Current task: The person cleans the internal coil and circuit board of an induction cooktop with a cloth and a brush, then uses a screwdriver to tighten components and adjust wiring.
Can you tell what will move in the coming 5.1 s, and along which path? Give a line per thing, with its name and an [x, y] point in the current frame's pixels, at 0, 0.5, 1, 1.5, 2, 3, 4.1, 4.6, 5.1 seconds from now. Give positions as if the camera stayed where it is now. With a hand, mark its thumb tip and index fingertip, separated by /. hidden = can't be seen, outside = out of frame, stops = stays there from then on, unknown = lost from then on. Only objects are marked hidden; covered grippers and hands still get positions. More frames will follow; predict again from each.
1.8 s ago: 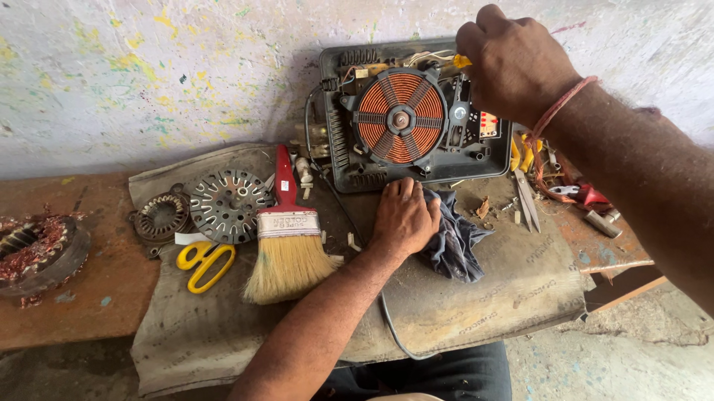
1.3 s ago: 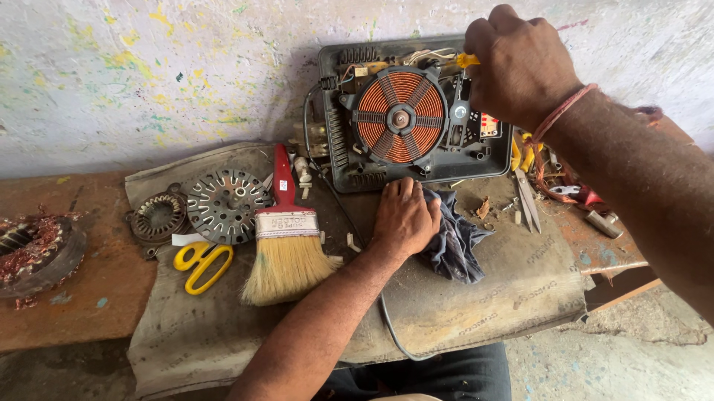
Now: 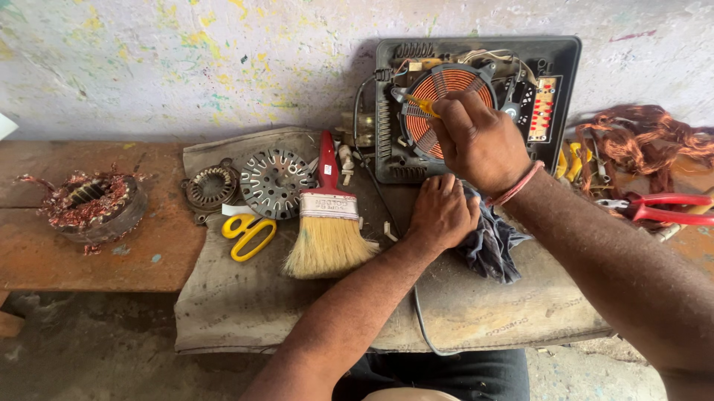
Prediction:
yellow-handled screwdriver: [428, 107] [426, 106] [428, 111] [421, 108] hidden hidden [515, 197] [510, 198] [505, 193]
left hand: [477, 197]/[453, 183] [476, 197]/[454, 184] [477, 199]/[457, 180] [476, 198]/[455, 185] [476, 199]/[451, 185] [475, 199]/[451, 183] [476, 201]/[478, 175] stops
right hand: [435, 120]/[439, 106] [428, 121]/[440, 109] [430, 125]/[440, 112] [424, 118]/[427, 109] [402, 94]/[403, 71] [386, 89]/[397, 71] [530, 221]/[525, 213] [527, 225]/[516, 211] [519, 213]/[511, 198]

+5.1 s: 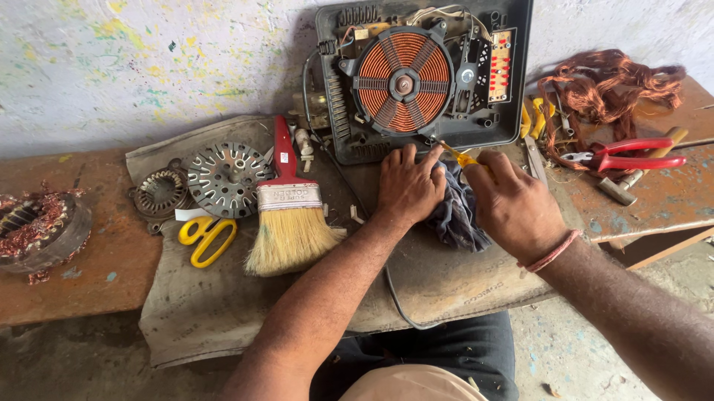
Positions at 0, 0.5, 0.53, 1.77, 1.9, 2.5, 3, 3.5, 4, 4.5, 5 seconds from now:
yellow-handled screwdriver: [464, 160] [447, 167] [446, 167] [436, 155] [431, 153] [431, 129] [434, 125] [468, 183] [633, 125] [628, 137] [628, 137]
blue-grey cloth rag: [457, 212] [457, 212] [457, 212] [457, 212] [457, 212] [457, 212] [457, 212] [457, 212] [457, 212] [446, 200] [496, 165]
left hand: [439, 170]/[437, 145] [438, 169]/[437, 145] [438, 170]/[437, 145] [440, 170]/[432, 152] [441, 169]/[431, 152] [441, 171]/[430, 151] [441, 172]/[431, 152] [441, 172]/[434, 152] [443, 163]/[429, 149] [423, 146]/[424, 132] [457, 126]/[461, 133]
right hand: [480, 180]/[471, 165] [483, 194]/[467, 176] [482, 194]/[466, 176] [470, 159]/[448, 152] [466, 149]/[455, 141] [460, 166]/[458, 147] [456, 175]/[460, 154] [474, 181]/[453, 166] [621, 153]/[612, 144] [456, 210]/[462, 204] [558, 126]/[549, 130]

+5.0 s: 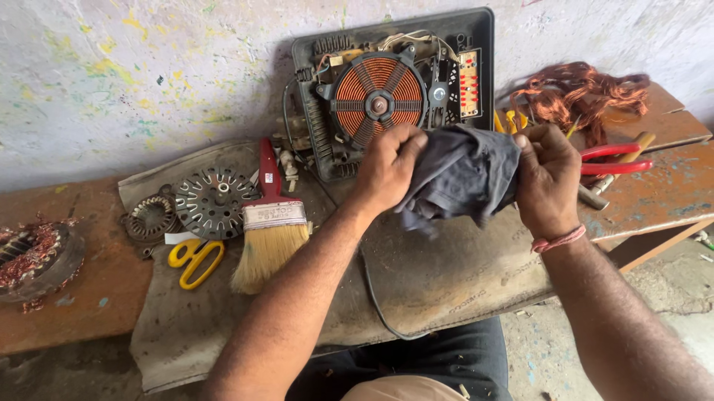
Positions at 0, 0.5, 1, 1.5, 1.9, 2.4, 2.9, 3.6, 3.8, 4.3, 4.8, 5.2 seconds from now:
blue-grey cloth rag: [461, 175] [452, 203] [437, 256] [451, 242] [452, 244] [446, 243] [441, 244] [450, 250] [450, 250] [450, 250] [465, 235] [433, 252]
left hand: [425, 139]/[431, 146] [422, 169]/[424, 165] [420, 172]/[421, 190] [445, 163]/[440, 170] [443, 165]/[437, 166] [453, 169]/[453, 164] [472, 168]/[465, 172] [461, 143]/[458, 146] [536, 116]/[526, 126] [531, 165]/[523, 160] [443, 205]/[440, 206] [385, 181]/[370, 181]
right hand: [516, 136]/[510, 140] [517, 180]/[508, 187] [479, 220]/[485, 196] [491, 195]/[493, 197] [479, 200]/[486, 198] [471, 199]/[478, 197] [467, 197]/[475, 195] [490, 140]/[499, 130] [480, 147]/[490, 140] [489, 145]/[504, 146] [508, 216]/[517, 213] [536, 227]/[513, 234]

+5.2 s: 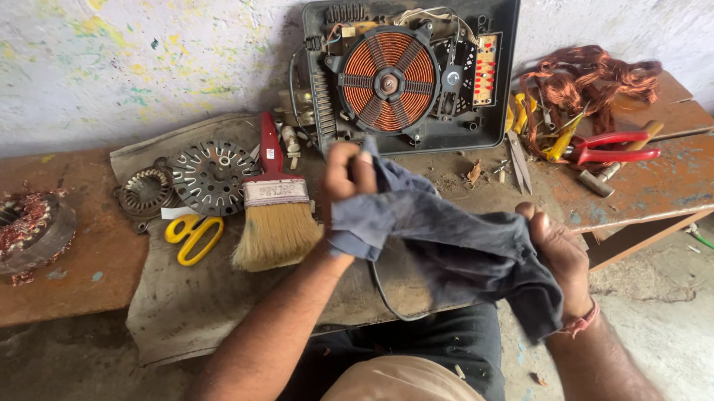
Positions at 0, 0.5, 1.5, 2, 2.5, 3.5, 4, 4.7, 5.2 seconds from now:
blue-grey cloth rag: [452, 236] [429, 206] [420, 195] [422, 191] [422, 184] [426, 184] [426, 187] [424, 178] [378, 204]
left hand: [391, 164]/[375, 164] [400, 207]/[397, 189] [398, 203]/[383, 168] [399, 204]/[386, 170] [399, 203]/[387, 171] [400, 203]/[387, 170] [400, 202]/[387, 169] [403, 195]/[390, 155] [335, 190]/[347, 188]
right hand: [543, 215]/[519, 222] [425, 159]/[435, 149] [428, 162]/[431, 139] [424, 164]/[427, 120] [446, 157]/[452, 144] [452, 160]/[459, 158] [435, 159]/[427, 132] [452, 147]/[438, 145] [420, 158]/[414, 164]

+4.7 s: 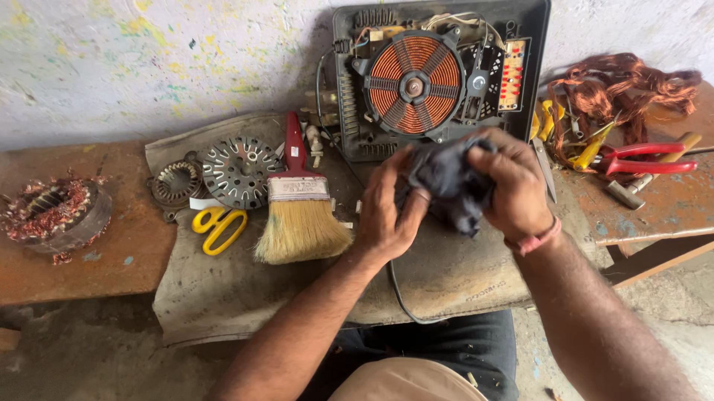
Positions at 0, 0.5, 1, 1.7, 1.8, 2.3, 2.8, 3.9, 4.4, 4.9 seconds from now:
blue-grey cloth rag: [451, 180] [400, 205] [367, 200] [349, 172] [350, 167] [344, 163] [346, 166] [324, 141] [315, 130] [316, 122]
left hand: [426, 197]/[415, 157] [360, 189]/[371, 188] [338, 146]/[330, 119] [340, 95]/[344, 74] [341, 89]/[346, 61] [336, 88]/[342, 68] [341, 100]/[341, 77] [322, 57]/[342, 32] [313, 34]/[322, 21] [326, 61]/[349, 35]
right hand: [478, 151]/[464, 149] [444, 161]/[438, 167] [416, 161]/[419, 152] [417, 175]/[420, 169] [418, 176]/[419, 169] [417, 176]/[418, 171] [417, 177]/[418, 171] [419, 174]/[420, 169] [425, 167]/[429, 162] [424, 169]/[429, 162]

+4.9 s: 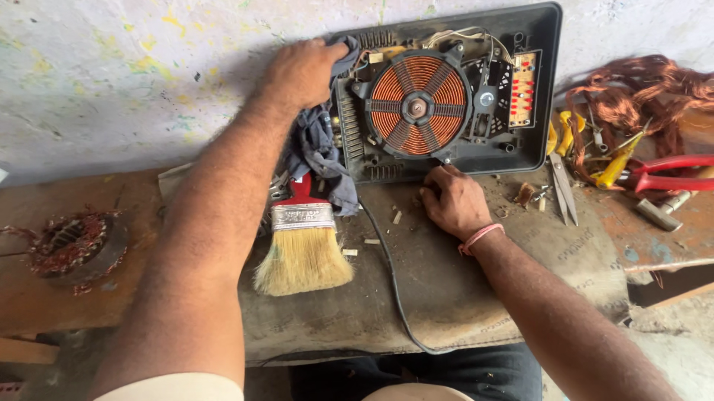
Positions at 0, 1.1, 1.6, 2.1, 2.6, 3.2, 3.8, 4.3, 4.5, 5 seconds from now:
blue-grey cloth rag: [319, 145] [348, 182] [316, 156] [317, 156] [327, 193] [309, 168] [306, 168] [302, 172] [310, 172] [305, 167]
left hand: [326, 84]/[349, 56] [335, 170]/[353, 157] [342, 178]/[345, 166] [341, 175]/[345, 159] [352, 184]/[365, 150] [357, 186]/[370, 155] [350, 189]/[353, 173] [347, 202]/[346, 189] [341, 200]/[339, 194] [347, 195]/[346, 187]

